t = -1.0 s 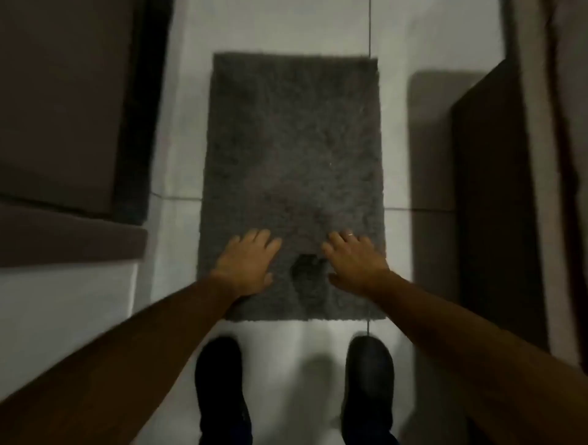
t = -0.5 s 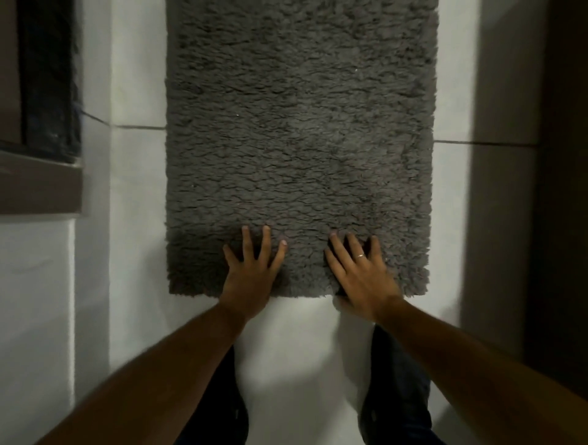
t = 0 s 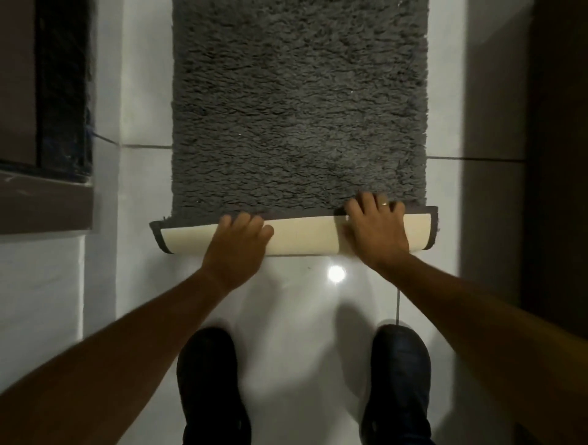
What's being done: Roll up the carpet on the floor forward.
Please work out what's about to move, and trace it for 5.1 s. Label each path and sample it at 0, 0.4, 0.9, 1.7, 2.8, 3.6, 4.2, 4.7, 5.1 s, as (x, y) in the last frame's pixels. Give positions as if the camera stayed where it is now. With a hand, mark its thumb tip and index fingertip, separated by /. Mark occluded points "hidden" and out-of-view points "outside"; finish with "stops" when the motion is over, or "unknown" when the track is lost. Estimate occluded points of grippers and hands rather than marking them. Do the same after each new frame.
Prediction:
gray shaggy rug with cream backing: (300, 128) (300, 128) (301, 123) (307, 130) (306, 134) (298, 157) (292, 195) (291, 165) (291, 165)
left hand: (262, 244)/(261, 235) (250, 243)/(265, 226) (257, 232)/(259, 217) (256, 252)/(263, 231) (267, 233)/(259, 204) (278, 225)/(265, 178) (281, 273)/(273, 226) (288, 187)/(280, 141) (278, 201)/(274, 141)
right hand: (347, 231)/(352, 213) (351, 250)/(353, 230) (350, 232)/(353, 212) (345, 258)/(350, 231) (356, 234)/(359, 203) (349, 229)/(359, 178) (349, 240)/(341, 196) (318, 137)/(328, 120) (278, 159)/(290, 130)

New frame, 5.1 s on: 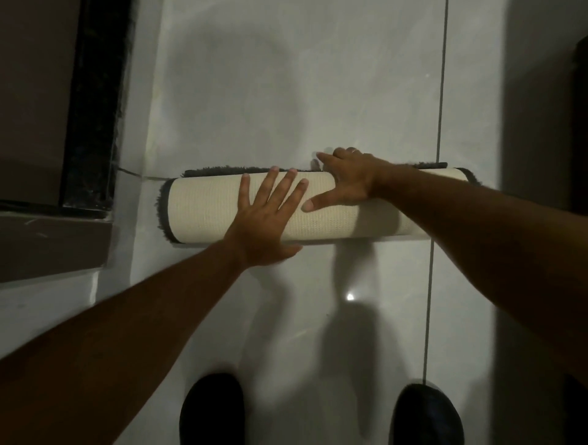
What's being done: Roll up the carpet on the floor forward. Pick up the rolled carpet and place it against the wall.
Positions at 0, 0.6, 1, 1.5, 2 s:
gray shaggy rug with cream backing: (314, 204) (339, 124) hidden hidden outside
left hand: (300, 245)/(299, 183) (288, 61)/(267, 118) unknown
right hand: (304, 205)/(315, 169) (359, 151)/(367, 103) unknown

